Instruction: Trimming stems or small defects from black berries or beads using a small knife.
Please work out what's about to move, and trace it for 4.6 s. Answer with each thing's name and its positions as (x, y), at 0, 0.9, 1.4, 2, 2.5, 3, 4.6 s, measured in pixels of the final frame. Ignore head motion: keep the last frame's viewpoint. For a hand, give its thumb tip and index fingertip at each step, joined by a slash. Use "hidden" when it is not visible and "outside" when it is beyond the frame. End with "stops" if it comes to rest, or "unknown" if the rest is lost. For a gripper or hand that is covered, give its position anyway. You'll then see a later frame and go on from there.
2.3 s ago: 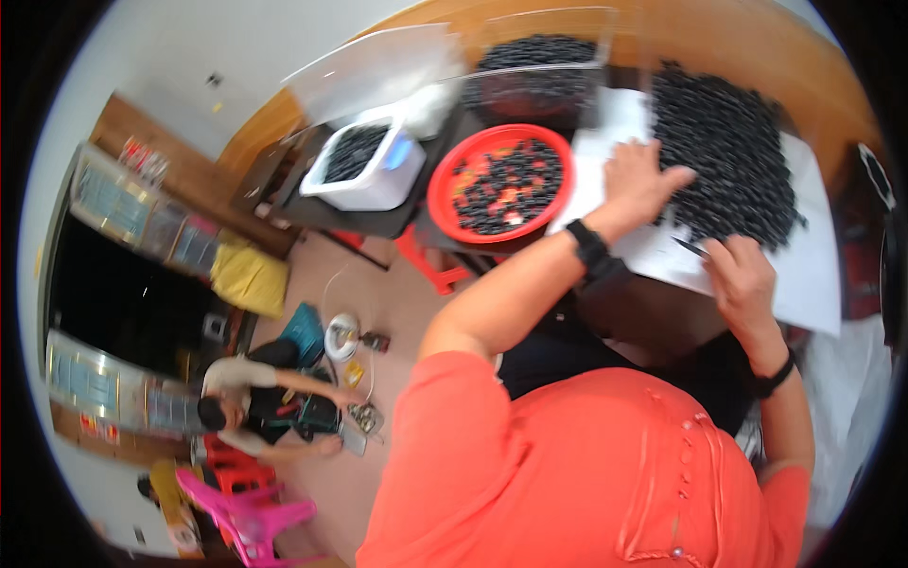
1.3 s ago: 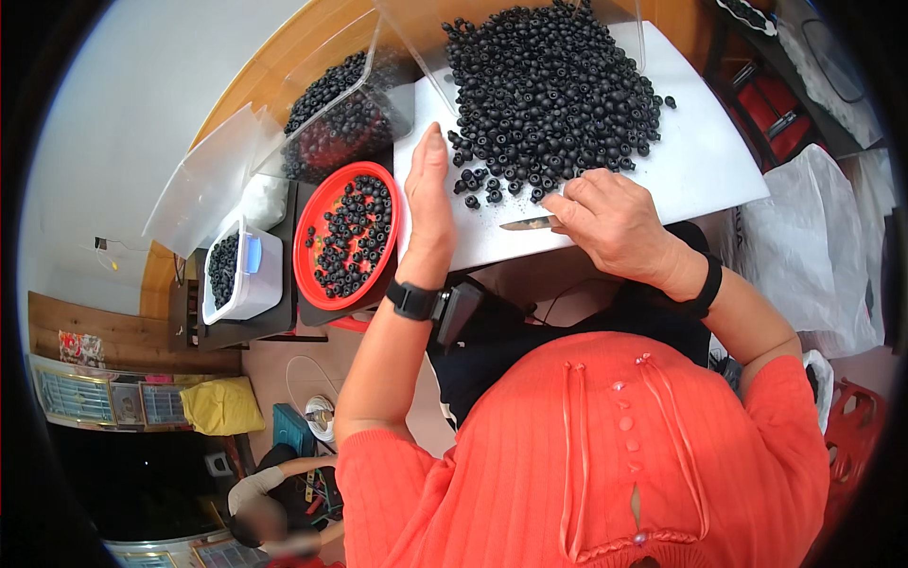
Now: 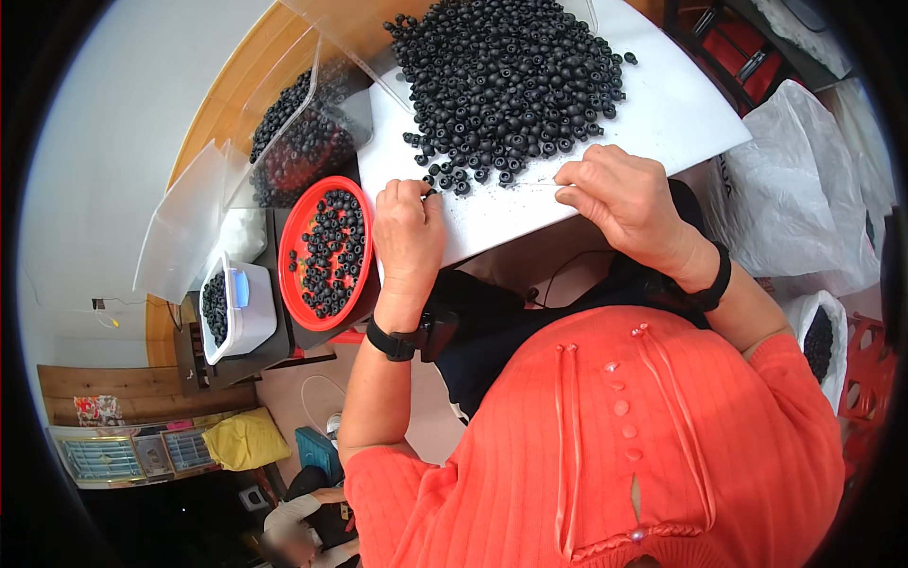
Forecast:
small knife: (546, 183) (518, 179) (502, 190) (510, 184) stops
black bead: (426, 195) (453, 208) (464, 206) (472, 195) stops
left hand: (429, 198)/(423, 191) (453, 219)/(451, 200) (458, 207)/(462, 191) (468, 202)/(476, 176) (465, 200)/(476, 174) (467, 202)/(476, 171) (472, 201)/(484, 175)
right hand: (561, 197)/(569, 185) (537, 184)/(548, 176) (514, 192)/(542, 192) (522, 185)/(550, 190) stops

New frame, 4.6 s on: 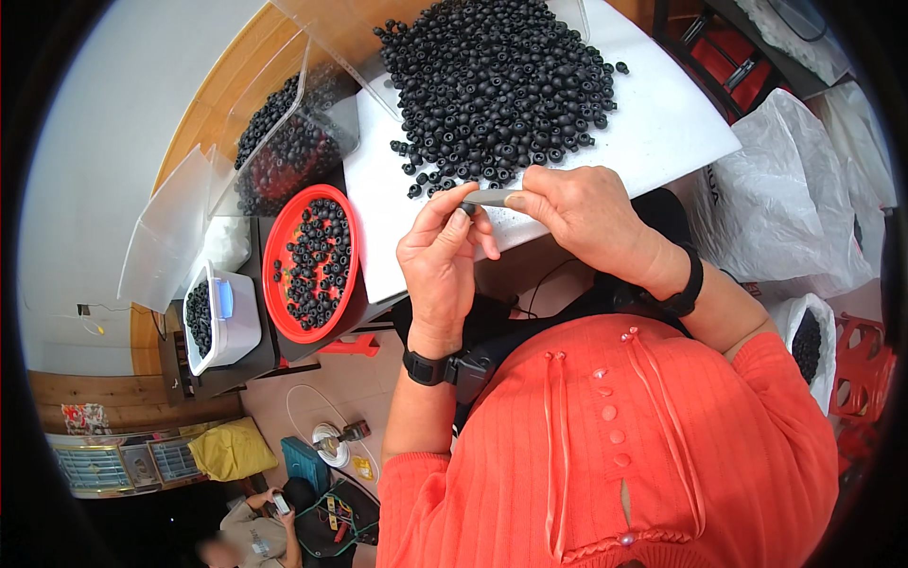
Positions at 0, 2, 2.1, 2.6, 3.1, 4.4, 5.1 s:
small knife: (501, 197) (525, 185) (523, 186) (514, 192) (540, 189) (506, 200) (502, 201)
black bead: hidden (423, 217) (421, 217) (416, 219) (411, 220) (462, 209) (465, 209)
left hand: (462, 212)/(474, 185) (417, 222)/(415, 210) (418, 215)/(412, 210) (409, 214)/(406, 211) (406, 221)/(403, 214) (458, 215)/(467, 191) (461, 214)/(468, 184)
right hand: (512, 202)/(539, 203) (538, 191)/(548, 198) (536, 192)/(547, 198) (531, 197)/(547, 201) (500, 193)/(508, 190) (520, 200)/(543, 206) (516, 203)/(539, 207)

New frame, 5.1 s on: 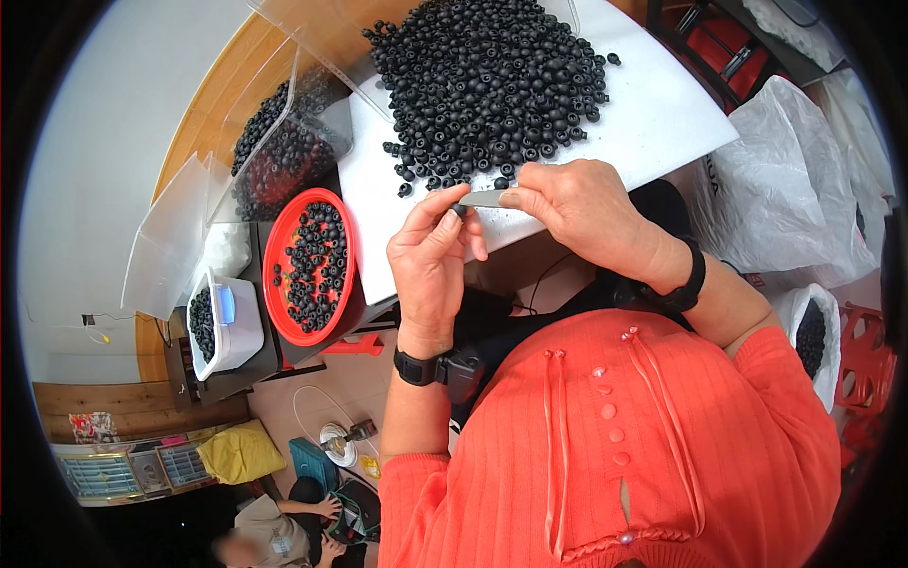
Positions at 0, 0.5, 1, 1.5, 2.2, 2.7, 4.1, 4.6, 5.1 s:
small knife: (495, 199) (495, 200) (497, 199) (496, 199) (505, 194) (500, 207) (499, 205) (520, 187) (525, 186)
black bead: (458, 209) (462, 211) (464, 211) (463, 211) (461, 211) (465, 215) (467, 216) (373, 232) hidden
left hand: (453, 213)/(460, 183) (456, 214)/(467, 188) (458, 213)/(467, 184) (455, 212)/(464, 183) (457, 215)/(466, 186) (461, 219)/(470, 192) (462, 218)/(471, 191) (369, 240)/(374, 214) (401, 205)/(394, 190)
right hand: (508, 200)/(532, 203) (509, 199)/(534, 204) (509, 200)/(535, 203) (508, 201)/(533, 202) (518, 196)/(537, 205) (512, 204)/(538, 206) (513, 206)/(538, 207) (534, 189)/(547, 199) (537, 188)/(547, 194)

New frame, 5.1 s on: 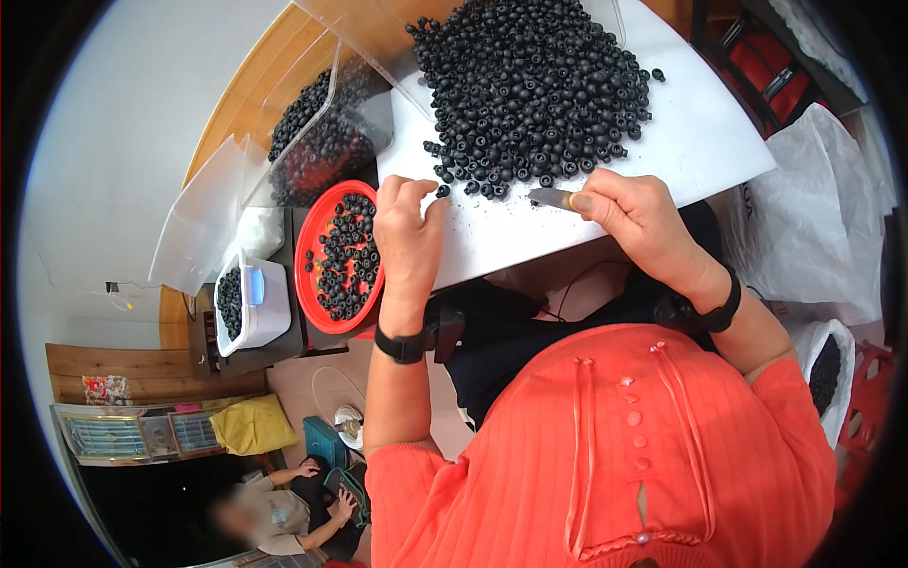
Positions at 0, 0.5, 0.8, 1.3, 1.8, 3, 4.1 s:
small knife: (562, 199) (547, 206) (538, 203) (538, 200) (536, 200) (546, 196) (615, 166)
black bead: (443, 190) (461, 206) (477, 208) (503, 209) (505, 210) (500, 214) hidden
left hand: (439, 203)/(433, 189) (458, 213)/(457, 204) (478, 214)/(480, 199) (495, 211)/(504, 189) (499, 214)/(507, 181) (492, 217)/(505, 188) (298, 247)/(299, 230)
right hand: (574, 202)/(583, 208) (562, 206)/(582, 214) (554, 201)/(574, 208) (553, 198)/(573, 202) (551, 199)/(574, 205) (561, 199)/(577, 211) (633, 171)/(630, 180)

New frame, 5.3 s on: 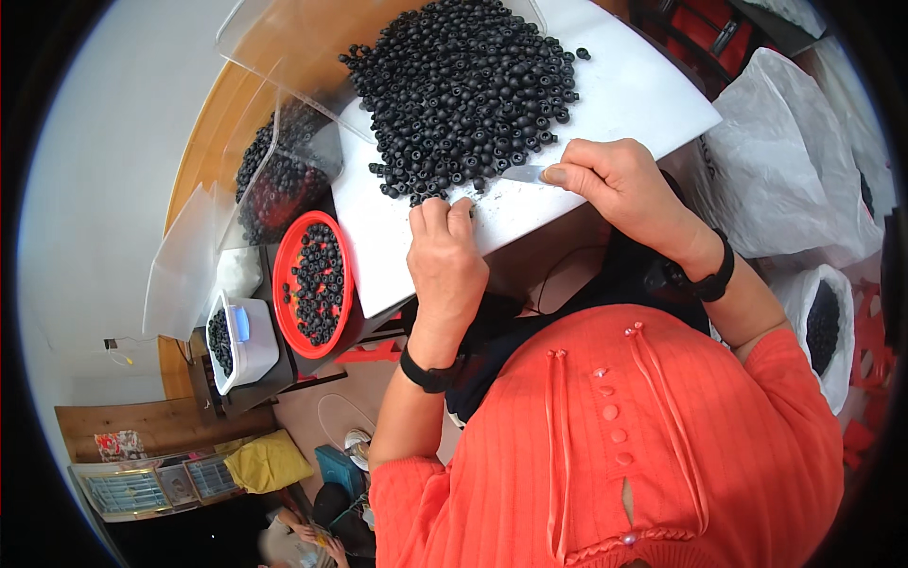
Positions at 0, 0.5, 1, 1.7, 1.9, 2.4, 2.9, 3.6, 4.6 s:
small knife: (535, 175) (494, 200) (490, 203) (491, 207) (491, 207) (492, 215) (497, 186) (489, 216) (512, 174)
black bead: (471, 212) (455, 226) (459, 220) (460, 222) (461, 223) (462, 221) (464, 218) (441, 239) hidden
left hand: (463, 223)/(466, 205) (449, 227)/(460, 203) (452, 222)/(461, 190) (453, 222)/(466, 194) (455, 223)/(466, 196) (456, 218)/(470, 194) (456, 220)/(471, 194) (438, 234)/(453, 209) (448, 198)/(441, 190)
right hand: (557, 172)/(564, 179) (510, 194)/(529, 197) (503, 198)/(531, 199) (503, 205)/(527, 206) (505, 204)/(529, 205) (508, 211)/(529, 209) (506, 198)/(527, 197) (458, 232)/(456, 212) (521, 182)/(536, 179)

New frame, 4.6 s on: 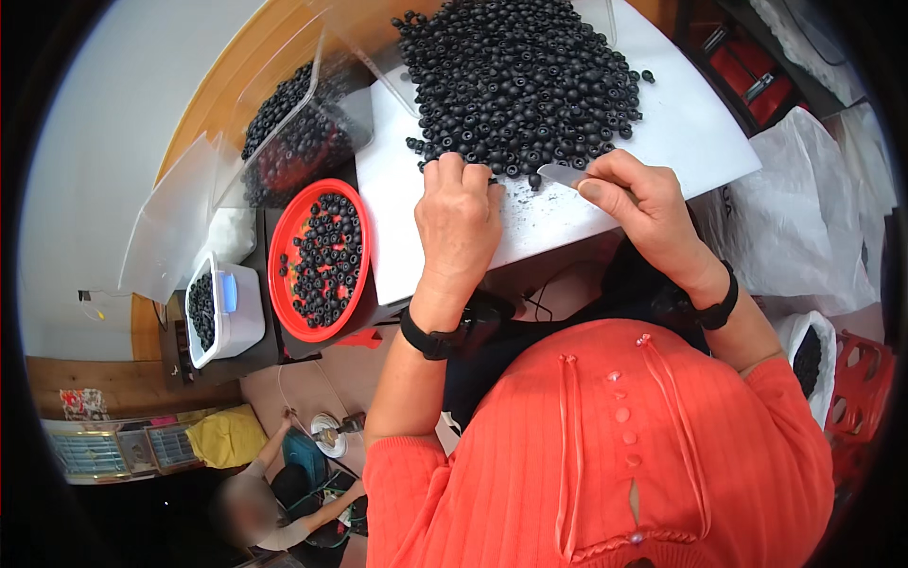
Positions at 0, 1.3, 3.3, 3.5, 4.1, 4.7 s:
small knife: (573, 177) (575, 185) (527, 197) stops
black bead: hidden (468, 196) (490, 208) stops
left hand: (490, 188)/(486, 178) (467, 200)/(465, 193) (483, 215)/(492, 184) stops
right hand: (584, 187)/(595, 187) (586, 195)/(595, 191) (542, 202)/(561, 205) stops

